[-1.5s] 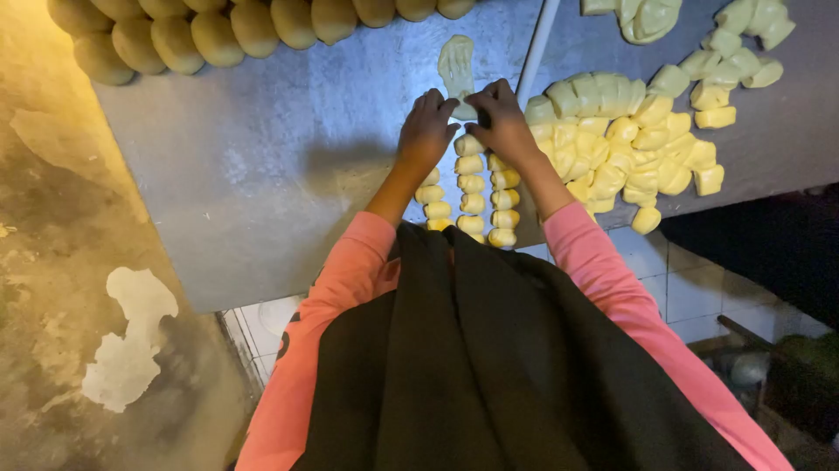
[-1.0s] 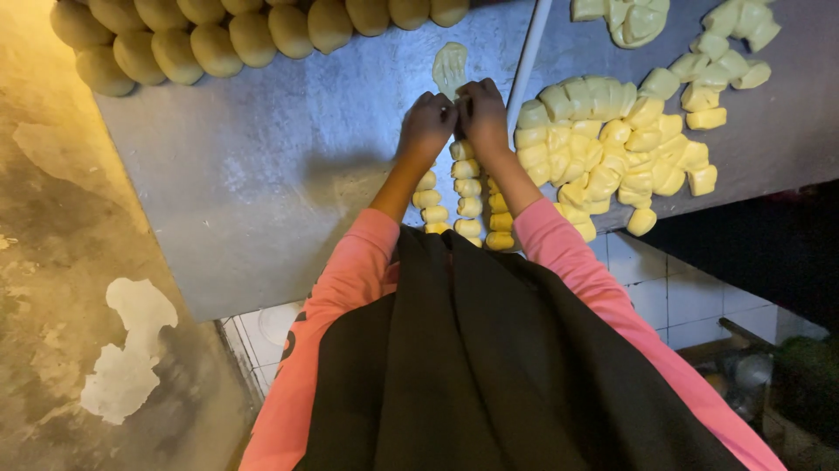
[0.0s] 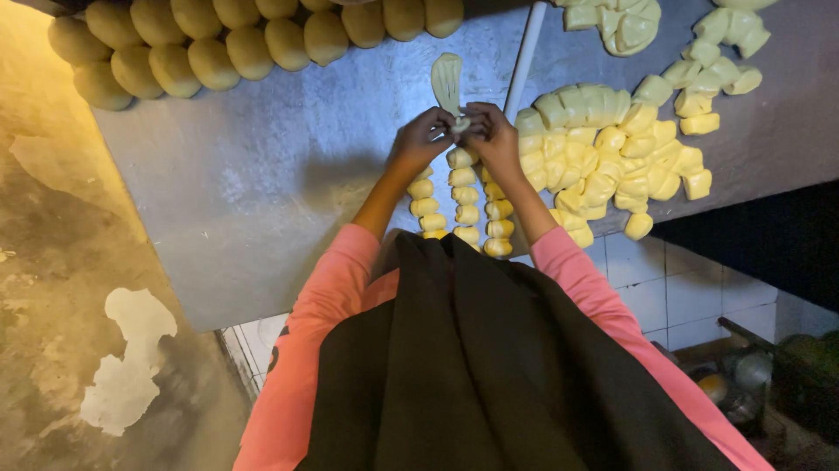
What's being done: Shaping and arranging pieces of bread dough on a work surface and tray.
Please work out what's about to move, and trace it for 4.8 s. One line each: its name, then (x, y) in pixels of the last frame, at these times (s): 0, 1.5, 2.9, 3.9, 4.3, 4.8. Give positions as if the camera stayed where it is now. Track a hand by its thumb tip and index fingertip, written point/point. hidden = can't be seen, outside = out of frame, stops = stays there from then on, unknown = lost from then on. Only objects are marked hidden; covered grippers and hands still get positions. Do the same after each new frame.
pale dough strip for a small roll: (451, 94) (448, 106) (391, 185) (340, 211) stops
left hand: (455, 138)/(452, 124) (454, 137)/(448, 127) (374, 144)/(376, 131) (331, 205)/(325, 195) (356, 240)/(346, 223) (358, 244)/(353, 232)
right hand: (465, 135)/(470, 102) (458, 145)/(458, 125) (409, 227)/(398, 209) (366, 252)/(354, 242) (366, 248)/(356, 238) (363, 240)/(358, 230)

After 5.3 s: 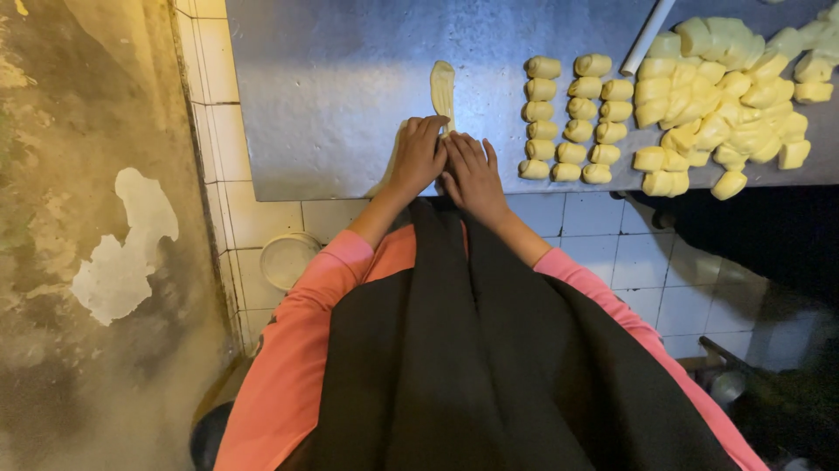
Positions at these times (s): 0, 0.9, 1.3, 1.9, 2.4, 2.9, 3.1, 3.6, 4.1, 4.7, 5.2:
pale dough strip for a small roll: (443, 101) (445, 73) (438, 10) (452, 24) outside (732, 72) (732, 75) (733, 81) (733, 86) (773, 122) (761, 127)
white rolling pin: (649, 34) (649, 34) (649, 34) (649, 34) (649, 34) (649, 34) outside outside (785, 9) stops
left hand: (443, 141)/(446, 119) (430, 95)/(441, 87) (407, 81)/(417, 67) (437, 68)/(456, 48) outside/(543, 5) (603, 73)/(621, 71) (607, 61)/(606, 57) (574, 22)/(572, 17) (597, 79)/(607, 69) (602, 97)/(618, 92) (622, 86)/(636, 74)
right hand: (446, 173)/(448, 139) (429, 152)/(440, 111) (417, 57)/(430, 17) (613, 74)/(589, 72) (627, 204)/(621, 198) (627, 214)/(626, 206) (632, 221)/(630, 217) (649, 208)/(649, 201) (644, 206)/(642, 200) stops

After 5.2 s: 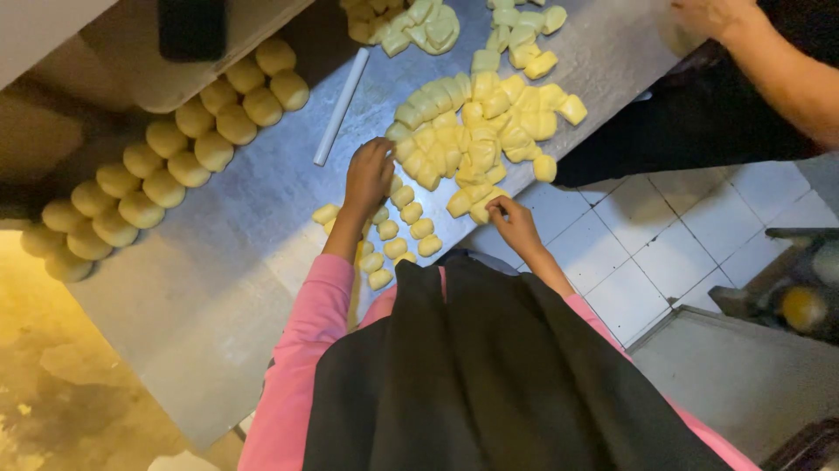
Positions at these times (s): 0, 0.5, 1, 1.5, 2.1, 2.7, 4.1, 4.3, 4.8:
small pale yellow dough piece: (397, 132) (385, 137) (376, 129) (446, 175) (440, 188) (446, 186) (446, 203) (446, 213) (448, 212)
left hand: (392, 159)/(393, 146) (390, 145)/(380, 126) (379, 128)/(365, 126) (457, 190)/(448, 154) (444, 211)/(440, 177) (439, 204)/(434, 190) (440, 222)/(434, 213) (443, 229)/(444, 214) (450, 215)/(456, 211)
right hand: (491, 207)/(490, 204) (497, 231)/(492, 226) (509, 192)/(500, 189) (475, 163)/(452, 160) (432, 197)/(418, 182) (433, 197)/(427, 193) (439, 209)/(437, 211) (447, 213)/(444, 215) (463, 200)/(454, 204)

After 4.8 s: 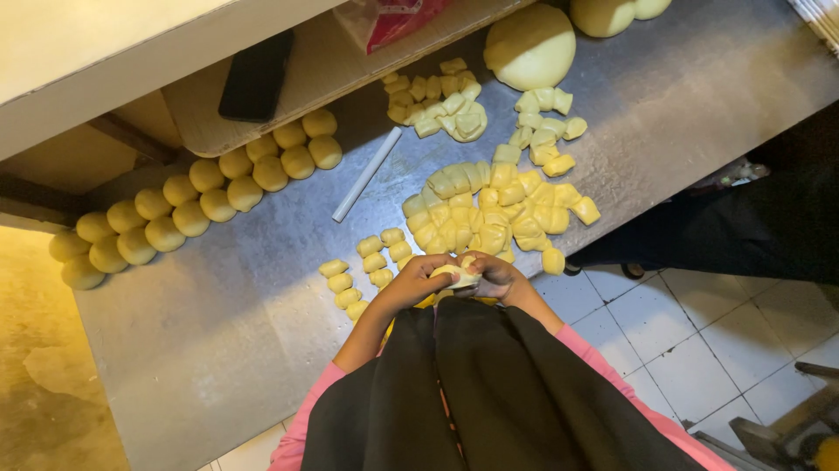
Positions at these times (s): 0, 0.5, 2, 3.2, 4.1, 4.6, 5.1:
small pale yellow dough piece: (454, 273) (435, 264) (364, 274) hidden hidden hidden hidden
left hand: (455, 276)/(462, 274) (434, 261)/(442, 265) (354, 250)/(363, 266) (295, 338)/(287, 315) (266, 341)/(255, 318) (301, 334)/(287, 308) (268, 360)/(253, 337)
right hand: (471, 265)/(463, 268) (475, 250)/(469, 260) (483, 228)/(469, 257) (302, 338)/(288, 319) (316, 317)/(315, 306) (295, 337)/(281, 318) (333, 347)/(317, 320)

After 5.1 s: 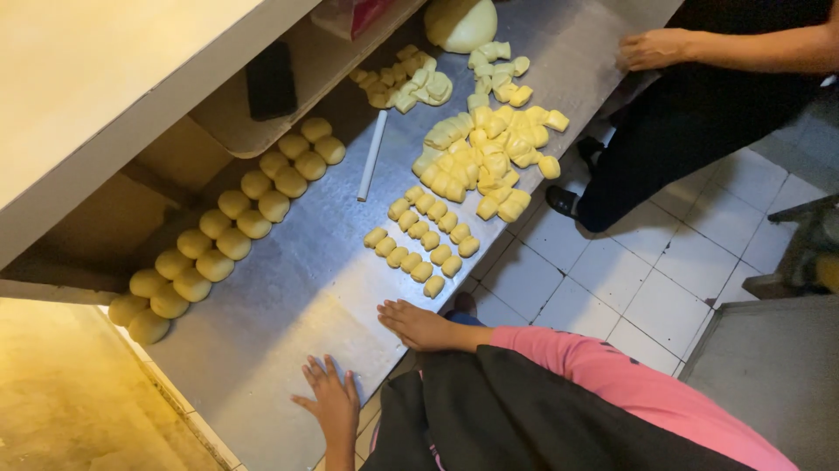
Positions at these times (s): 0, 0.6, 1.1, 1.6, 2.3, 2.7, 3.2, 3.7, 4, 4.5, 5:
left hand: (345, 373)/(322, 358) (331, 352)/(308, 339) (383, 353)/(360, 330) (344, 371)/(317, 355) (372, 330)/(348, 314) (362, 309)/(337, 294) (348, 287)/(320, 272) (361, 303)/(328, 287) (378, 330)/(343, 317) (413, 379)/(372, 364) (396, 357)/(369, 341)
right hand: (402, 332)/(380, 313) (376, 320)/(364, 294) (381, 346)/(362, 327) (394, 326)/(380, 300) (375, 333)/(356, 310) (361, 317)/(343, 291) (346, 291)/(331, 268) (353, 313)/(338, 281) (371, 341)/(358, 304) (416, 363)/(399, 329) (395, 355)/(380, 323)

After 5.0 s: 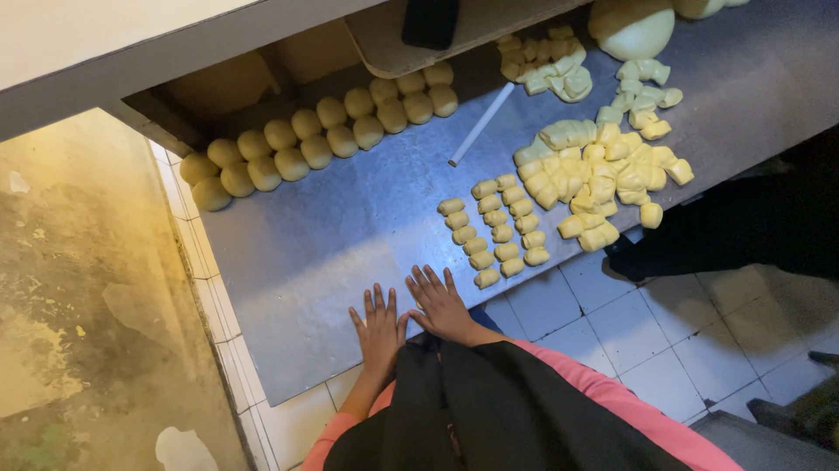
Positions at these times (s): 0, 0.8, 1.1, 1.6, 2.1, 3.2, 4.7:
small pale yellow dough piece: hidden hidden (391, 273) (377, 280) (360, 304) hidden (357, 290)
small pale yellow dough piece: hidden hidden (407, 253) hidden hidden (426, 304) (415, 288)
left hand: (407, 314)/(389, 288) (393, 251)/(378, 227) (391, 225)/(377, 203) (396, 237)/(384, 212) (398, 277)/(383, 250) (402, 327)/(402, 300) (409, 260)/(397, 229)
right hand: (408, 312)/(408, 277) (391, 248)/(386, 220) (389, 224)/(383, 197) (394, 235)/(389, 209) (397, 275)/(390, 246) (423, 330)/(416, 296) (400, 290)/(406, 258)

